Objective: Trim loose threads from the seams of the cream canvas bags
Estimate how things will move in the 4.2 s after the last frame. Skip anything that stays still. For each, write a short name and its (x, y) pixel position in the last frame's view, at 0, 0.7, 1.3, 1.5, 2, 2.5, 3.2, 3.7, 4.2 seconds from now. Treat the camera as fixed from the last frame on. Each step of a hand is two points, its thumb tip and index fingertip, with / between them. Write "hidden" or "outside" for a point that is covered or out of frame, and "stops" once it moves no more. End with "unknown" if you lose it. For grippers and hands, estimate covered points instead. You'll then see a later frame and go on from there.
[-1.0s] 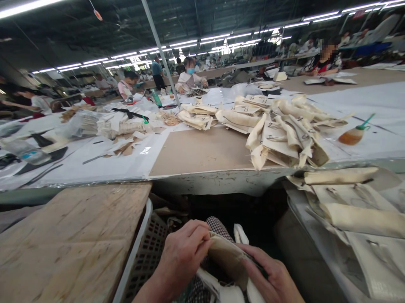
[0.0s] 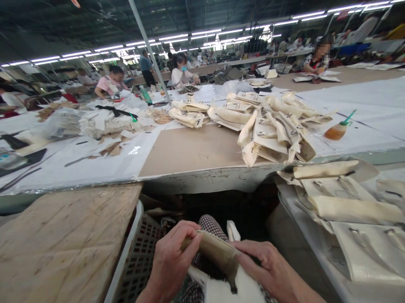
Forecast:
cream canvas bag: (220, 268) (217, 269) (202, 265) (201, 270) (205, 275) (208, 271) (205, 269) (204, 269) (208, 280)
left hand: (197, 233)/(198, 244) (198, 238)/(199, 251) (194, 241)/(195, 253) (195, 242)/(184, 259) (191, 252)/(195, 253) (191, 246)/(191, 252) (188, 247)/(190, 252) (186, 240)/(181, 249) (188, 252)/(192, 255)
right hand: (235, 253)/(225, 259) (211, 240)/(209, 256) (205, 242)/(195, 251) (206, 250)/(194, 252) (209, 247)/(201, 258) (208, 243)/(205, 258) (189, 245)/(194, 253) (192, 242)/(199, 254) (200, 252)/(203, 267)

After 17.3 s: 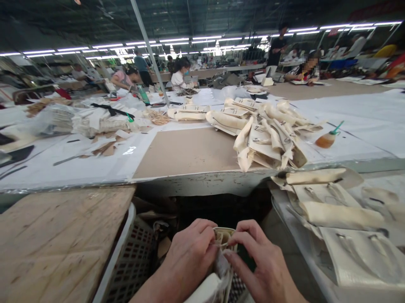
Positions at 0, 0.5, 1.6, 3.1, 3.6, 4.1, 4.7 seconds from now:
left hand: (210, 242)/(216, 246) (212, 240)/(218, 246) (209, 239)/(211, 245) (207, 250)/(210, 247) (215, 242)/(219, 246) (219, 245)/(228, 251) (214, 240)/(213, 247)
right hand: (231, 251)/(230, 250) (225, 258)/(224, 259) (237, 272)/(226, 283) (230, 238)/(228, 247) (230, 240)/(229, 251) (231, 239)/(228, 244) (228, 234)/(228, 243)

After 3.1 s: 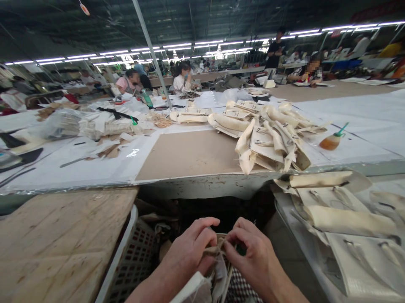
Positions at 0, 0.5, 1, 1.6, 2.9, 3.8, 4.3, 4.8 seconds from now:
left hand: (208, 254)/(212, 251) (216, 246)/(221, 250) (220, 249)/(230, 256) (216, 244)/(214, 251) (216, 240)/(217, 247) (218, 242)/(220, 247) (215, 243)/(219, 246) (220, 248)/(222, 249)
right hand: (231, 242)/(230, 251) (231, 244)/(231, 255) (233, 243)/(230, 249) (229, 238)/(229, 247) (226, 239)/(218, 236) (237, 241)/(231, 247) (235, 247)/(233, 255) (236, 243)/(236, 252)

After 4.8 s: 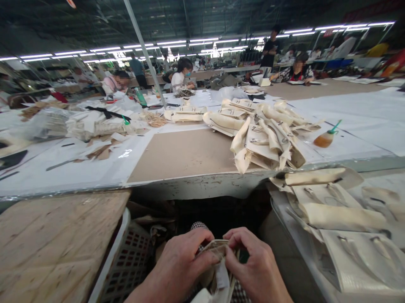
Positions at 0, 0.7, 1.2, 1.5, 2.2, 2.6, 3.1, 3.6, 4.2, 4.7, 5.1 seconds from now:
cream canvas bag: (216, 274) (214, 278) outside outside outside (216, 298) (215, 293) (217, 286) (221, 284) (223, 280) (223, 278)
left hand: (214, 253)/(216, 254) (189, 299)/(200, 254) outside outside outside outside (185, 296)/outside (199, 278)/(198, 284) (208, 268)/(207, 273) (208, 255)/(207, 272) (215, 250)/(221, 254)
right hand: (230, 246)/(231, 256) (230, 244)/(231, 252) (229, 255)/(230, 255) (228, 251)/(231, 251) (235, 250)/(239, 244) (235, 248)/(237, 249) (232, 246)/(235, 250) (231, 252)/(232, 256) (233, 250)/(233, 256) (234, 252)/(233, 261) (233, 252)/(232, 260)

